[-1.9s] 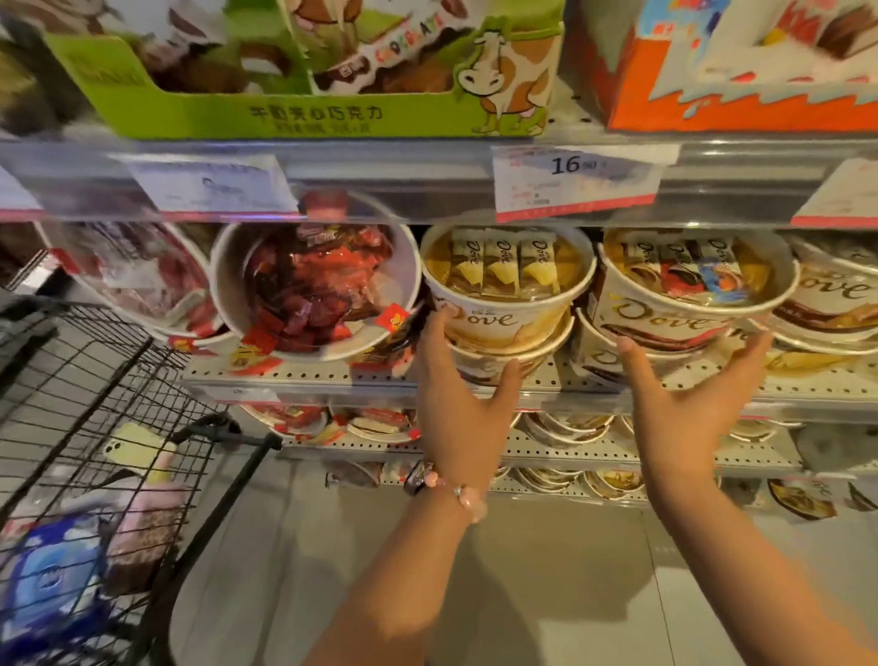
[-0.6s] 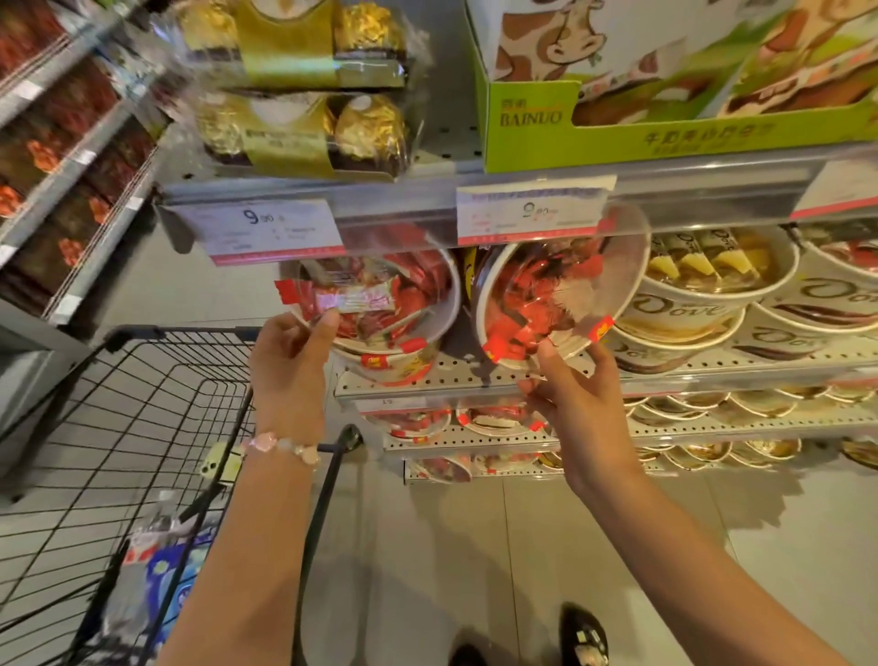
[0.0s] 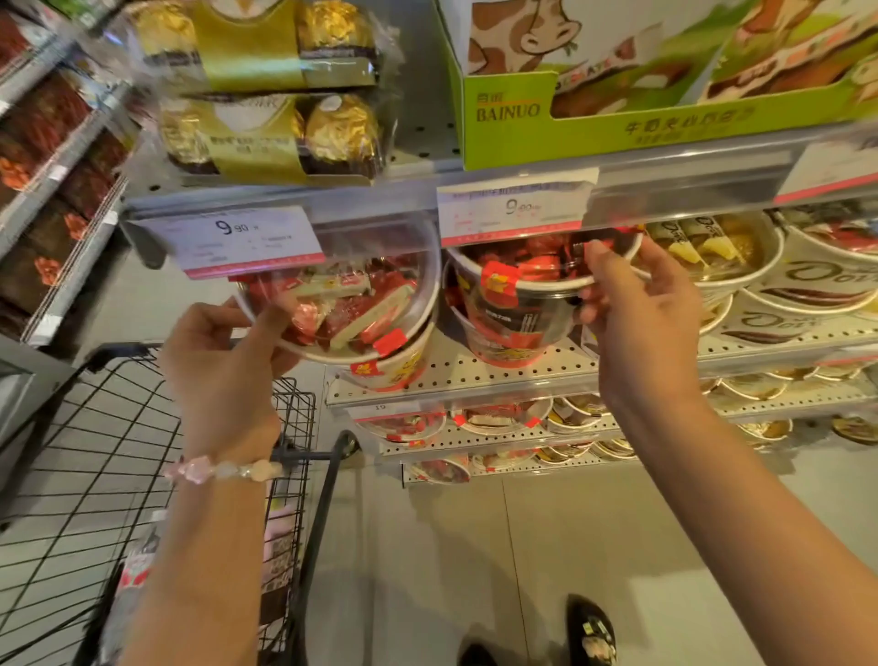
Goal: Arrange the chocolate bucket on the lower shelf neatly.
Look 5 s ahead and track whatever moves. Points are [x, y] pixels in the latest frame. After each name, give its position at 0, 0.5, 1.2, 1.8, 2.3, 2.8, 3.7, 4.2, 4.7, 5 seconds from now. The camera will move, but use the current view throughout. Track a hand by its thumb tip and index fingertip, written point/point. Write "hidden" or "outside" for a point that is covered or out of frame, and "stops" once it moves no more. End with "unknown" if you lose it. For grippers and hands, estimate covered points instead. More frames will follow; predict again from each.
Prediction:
cream Nestle wafer bucket: [343, 299] [343, 300] [338, 300] [351, 303] [352, 302] [350, 300] [346, 293] [341, 272] [337, 237] [331, 236]
dark brown Nestle wafer bucket: [535, 282] [530, 279] [531, 277] [532, 278] [536, 277] [535, 279] [529, 271] [523, 237] [520, 202] [513, 195]
left hand: [285, 299]/[256, 316] [275, 277]/[278, 282] [388, 337]/[294, 270] [421, 356]/[324, 293] [407, 359]/[326, 296] [397, 346]/[317, 288] [398, 342]/[311, 287] [390, 336]/[313, 289] [393, 319]/[305, 287] [396, 320]/[300, 284]
right hand: [594, 244]/[608, 232] [630, 251]/[600, 228] [474, 307]/[581, 259] [489, 323]/[583, 259] [505, 318]/[582, 261] [484, 314]/[578, 261] [483, 323]/[575, 253] [482, 325]/[577, 262] [499, 318]/[587, 273] [499, 317]/[586, 267]

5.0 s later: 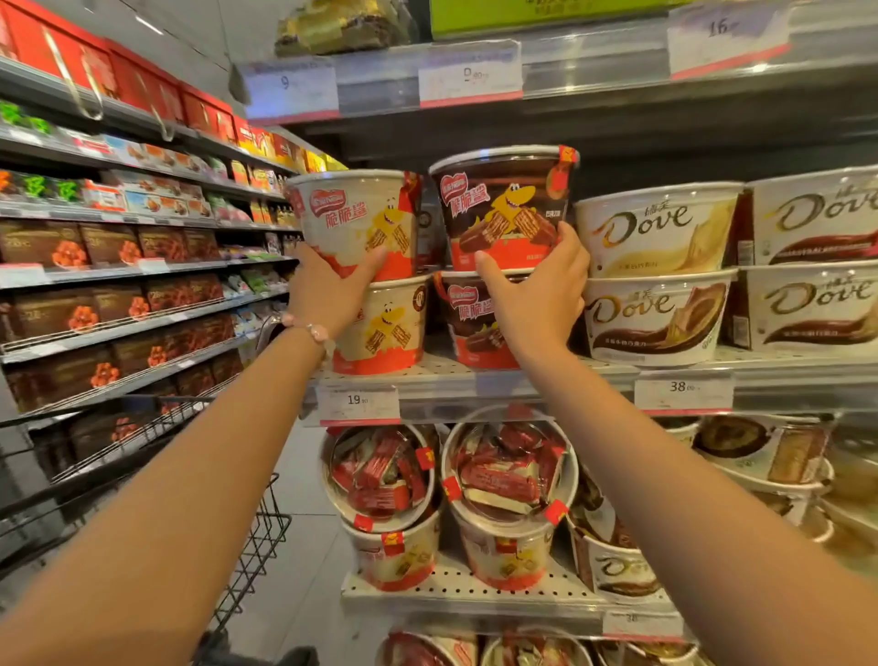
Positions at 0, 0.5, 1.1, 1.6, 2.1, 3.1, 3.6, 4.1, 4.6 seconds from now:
cream Nestle wafer bucket: [379, 474] [384, 472] [376, 470] [377, 470] [378, 472] [379, 464] [376, 465] [376, 462] [370, 457]
left hand: [386, 243]/[320, 241] [368, 448]/[327, 425] [377, 503]/[330, 474] [357, 462]/[339, 442] [366, 474]/[334, 452] [421, 514]/[355, 468] [412, 521]/[351, 470] [409, 519]/[349, 473] [402, 626]/[363, 584]
right hand: [481, 248]/[562, 218] [539, 454]/[558, 427] [535, 500]/[574, 454] [543, 454]/[538, 452] [561, 462]/[542, 461] [483, 514]/[543, 461] [484, 511]/[544, 464] [498, 518]/[534, 464] [539, 618]/[536, 598]

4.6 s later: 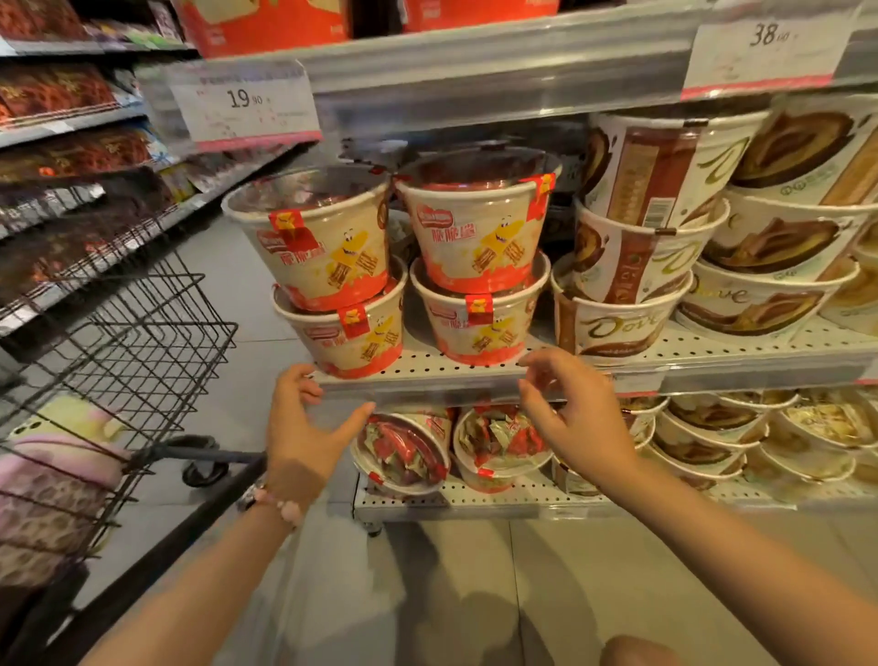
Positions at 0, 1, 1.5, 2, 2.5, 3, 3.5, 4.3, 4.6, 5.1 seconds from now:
cream Nestle wafer bucket: [401, 452] [401, 454] [398, 459] [399, 450] [398, 448] [393, 442] stops
left hand: [368, 404]/[318, 368] [385, 463]/[362, 442] [383, 471]/[368, 430] [382, 433]/[376, 426] [407, 489]/[367, 437] [406, 468]/[365, 416] [401, 463]/[360, 415] [386, 476]/[357, 457] [368, 458]/[365, 457] [391, 464]/[365, 460]
right hand: [518, 379]/[515, 363] [538, 437]/[554, 437] [537, 431]/[533, 416] [541, 417]/[531, 436] [510, 464]/[532, 420] [484, 453]/[527, 404] [482, 453]/[521, 408] [524, 455]/[533, 440] [527, 459]/[528, 443] [524, 463]/[522, 448]

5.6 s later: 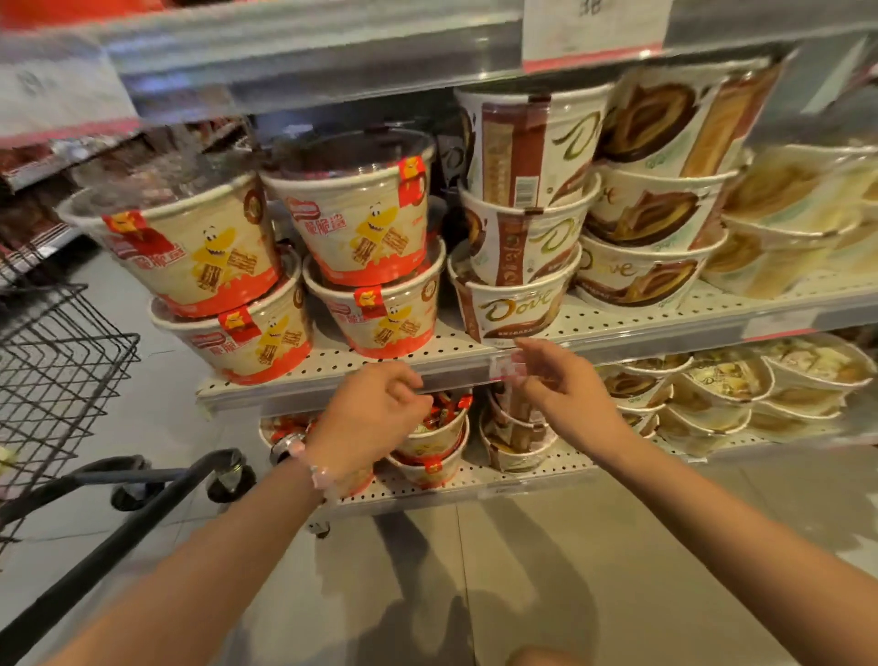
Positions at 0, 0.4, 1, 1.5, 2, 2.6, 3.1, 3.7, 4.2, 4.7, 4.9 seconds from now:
stack of Dove chocolate buckets: [524, 227] [522, 226] [516, 255] [516, 239] [511, 232] [509, 232] [509, 231] [509, 226] [506, 225] [510, 228] [502, 226]
stack of Dove chocolate buckets: [658, 199] [630, 211] [644, 272] [619, 235] [613, 219] [623, 216] [634, 211] [646, 207] [653, 202] [665, 204] [665, 203]
left hand: [426, 399]/[429, 388] [598, 255]/[475, 183] [590, 236]/[459, 199] [592, 238]/[467, 180] [579, 237]/[475, 205] [584, 235]/[448, 195] [573, 236]/[463, 207] [572, 233]/[439, 199] [566, 232]/[439, 202] [578, 313]/[461, 287] [579, 302]/[454, 297]
right hand: [512, 375]/[510, 336] [650, 220]/[770, 152] [617, 222]/[729, 171] [625, 225]/[726, 165] [662, 222]/[732, 162] [652, 226]/[727, 152] [664, 215]/[706, 158] [662, 222]/[720, 151] [649, 219]/[725, 153] [666, 293]/[744, 236] [637, 291]/[730, 244]

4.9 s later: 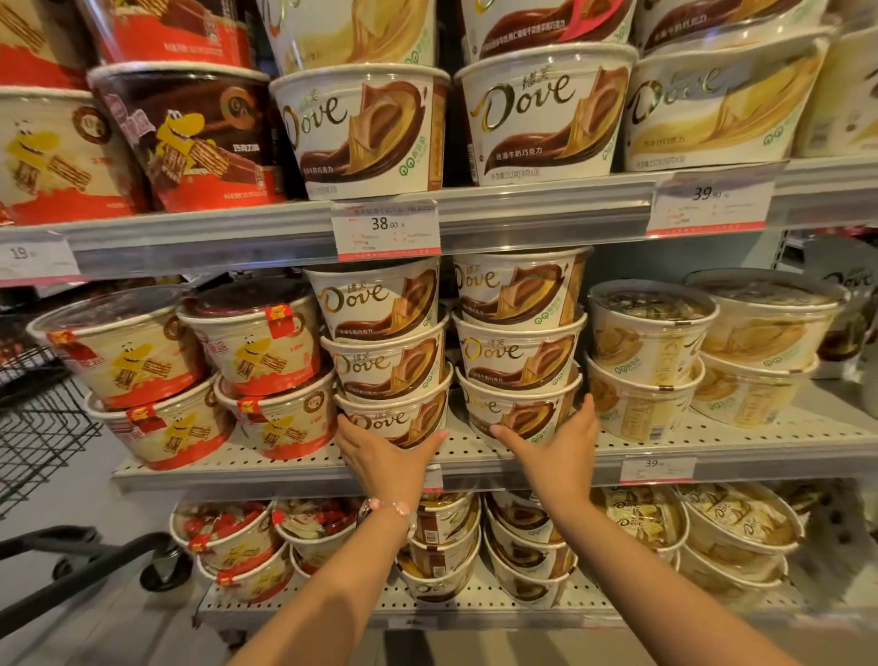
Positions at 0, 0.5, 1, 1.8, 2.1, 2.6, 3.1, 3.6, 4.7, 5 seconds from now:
stack of Dove chocolate buckets: [384, 357] [384, 357] [386, 356] [385, 354] [385, 354] [387, 355] [390, 355] [388, 351] [398, 381] [398, 381]
stack of Dove chocolate buckets: [519, 350] [520, 351] [522, 347] [523, 347] [524, 346] [524, 348] [527, 349] [527, 348] [529, 391] [529, 391]
left hand: [446, 430]/[339, 413] [440, 430]/[345, 411] [437, 435]/[354, 411] [427, 435]/[350, 407] [428, 434]/[353, 409] [429, 436]/[357, 409] [430, 438]/[357, 405] [428, 439]/[353, 402] [406, 569]/[403, 579] [409, 579]/[399, 570]
right hand: [494, 425]/[590, 390] [491, 419]/[573, 380] [505, 426]/[566, 377] [501, 435]/[572, 374] [506, 430]/[573, 370] [502, 434]/[577, 376] [503, 439]/[583, 379] [504, 437]/[585, 377] [474, 564]/[470, 578] [468, 557]/[459, 564]

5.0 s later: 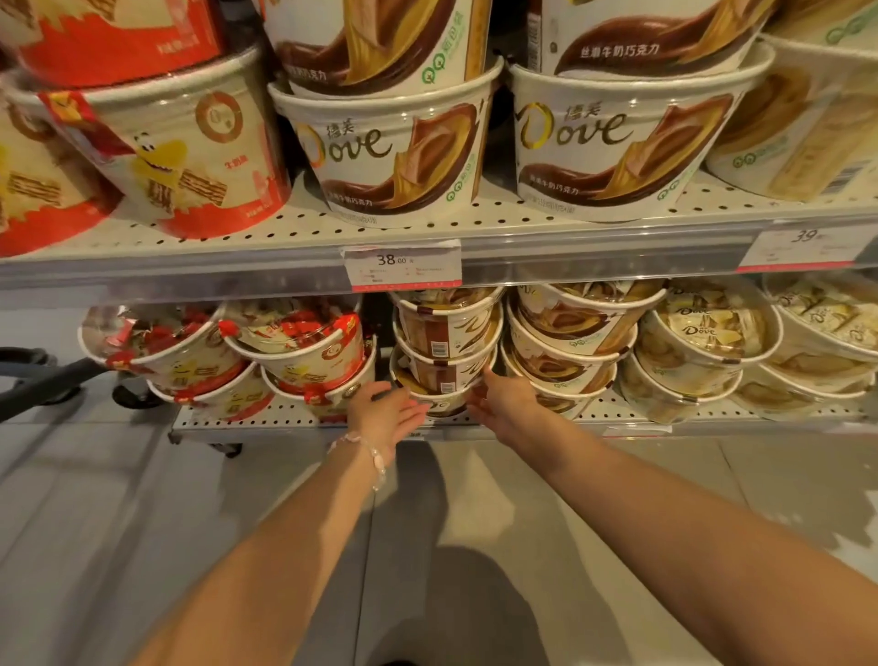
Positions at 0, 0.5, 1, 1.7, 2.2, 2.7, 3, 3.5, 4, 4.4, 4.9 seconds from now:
left hand: [411, 396]/[399, 387] [397, 388]/[394, 379] [413, 395]/[408, 392] [411, 390]/[409, 383] [394, 387]/[395, 385] [442, 396]/[383, 356] [458, 381]/[385, 338] [445, 383]/[392, 346] [448, 389]/[389, 349] [442, 375]/[382, 339] [419, 388]/[385, 354]
right hand: [482, 372]/[472, 380] [466, 384]/[453, 389] [475, 367]/[464, 384] [477, 379]/[471, 388] [474, 382]/[465, 389] [456, 384]/[493, 328] [435, 385]/[475, 314] [430, 385]/[461, 323] [445, 389]/[487, 331] [480, 384]/[482, 328] [496, 380]/[493, 352]

